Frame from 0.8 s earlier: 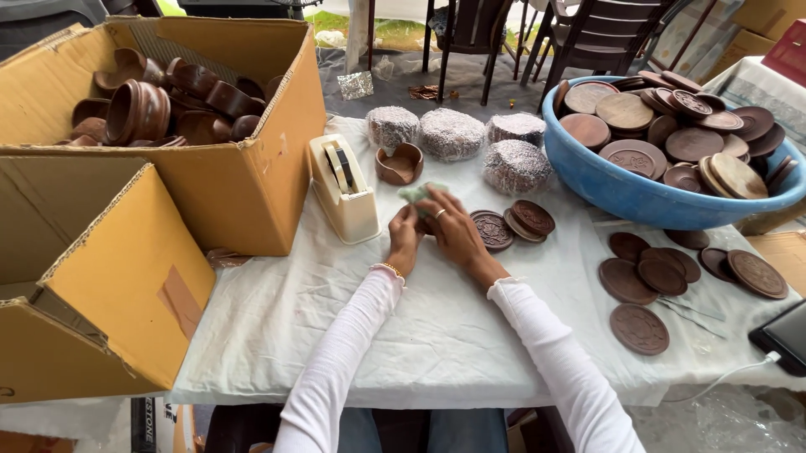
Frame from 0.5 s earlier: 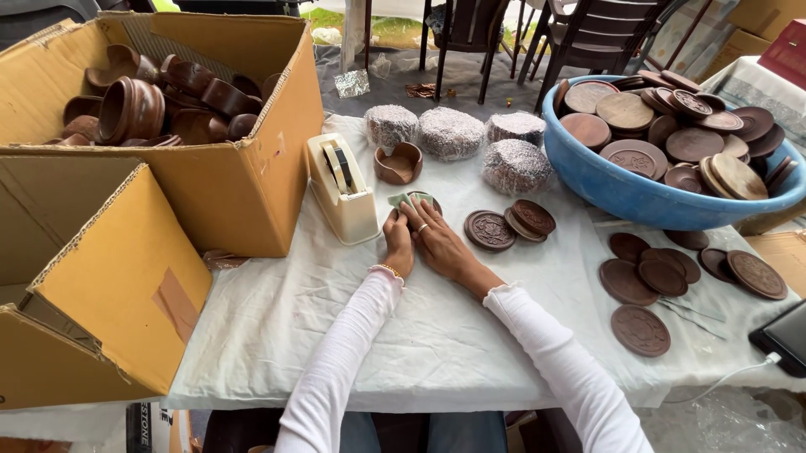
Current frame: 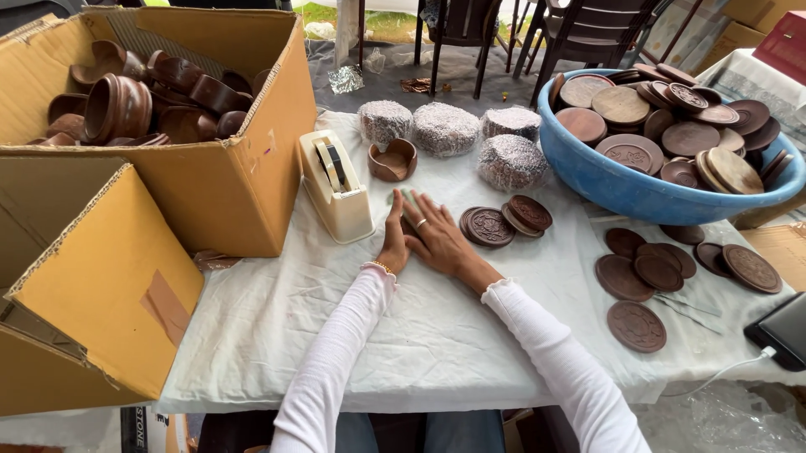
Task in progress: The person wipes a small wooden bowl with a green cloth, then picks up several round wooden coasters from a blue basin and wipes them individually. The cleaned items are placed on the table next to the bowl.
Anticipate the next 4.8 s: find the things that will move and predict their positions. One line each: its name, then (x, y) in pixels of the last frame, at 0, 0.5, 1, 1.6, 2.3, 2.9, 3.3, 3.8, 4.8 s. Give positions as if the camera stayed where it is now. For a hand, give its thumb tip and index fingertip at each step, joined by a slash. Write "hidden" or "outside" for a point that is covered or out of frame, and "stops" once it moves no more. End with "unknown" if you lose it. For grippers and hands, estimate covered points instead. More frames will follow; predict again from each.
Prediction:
green cloth: (403, 201) (398, 204) (407, 198) (428, 199) (401, 203) (400, 200) (416, 207) (416, 209) (422, 207)
round dark wooden coaster: (414, 219) (429, 210) (424, 205) (418, 205) (412, 203) stops
right hand: (402, 241)/(399, 201) (402, 241)/(398, 202) (398, 247)/(398, 202) (407, 229)/(433, 180) (399, 245)/(407, 197) (406, 236)/(398, 202) (420, 214)/(418, 184) (422, 214)/(427, 184) (424, 212)/(434, 181)

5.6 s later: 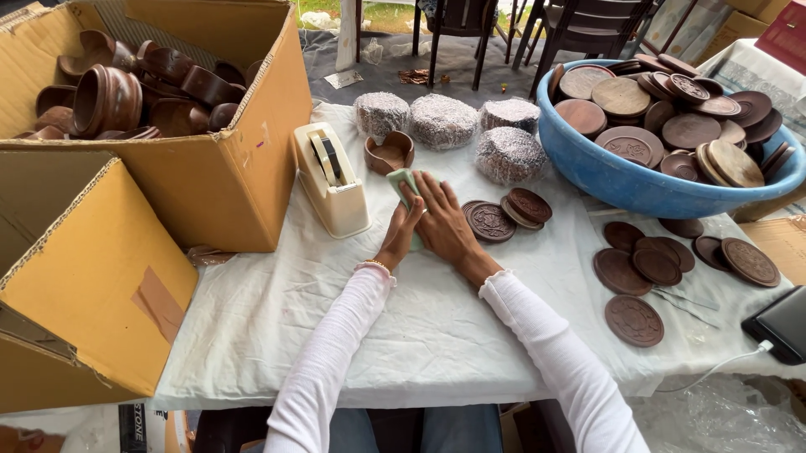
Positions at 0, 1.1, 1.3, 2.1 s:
green cloth: (404, 191) (436, 194) (411, 195) (438, 196)
round dark wooden coaster: (416, 198) (428, 210) (421, 217) (429, 210)
left hand: (418, 199)/(416, 187) (434, 223)/(430, 193) (425, 230)/(425, 219) (437, 226)/(431, 200)
right hand: (409, 216)/(404, 182) (446, 191)/(445, 178) (423, 213)/(413, 191) (444, 196)/(442, 178)

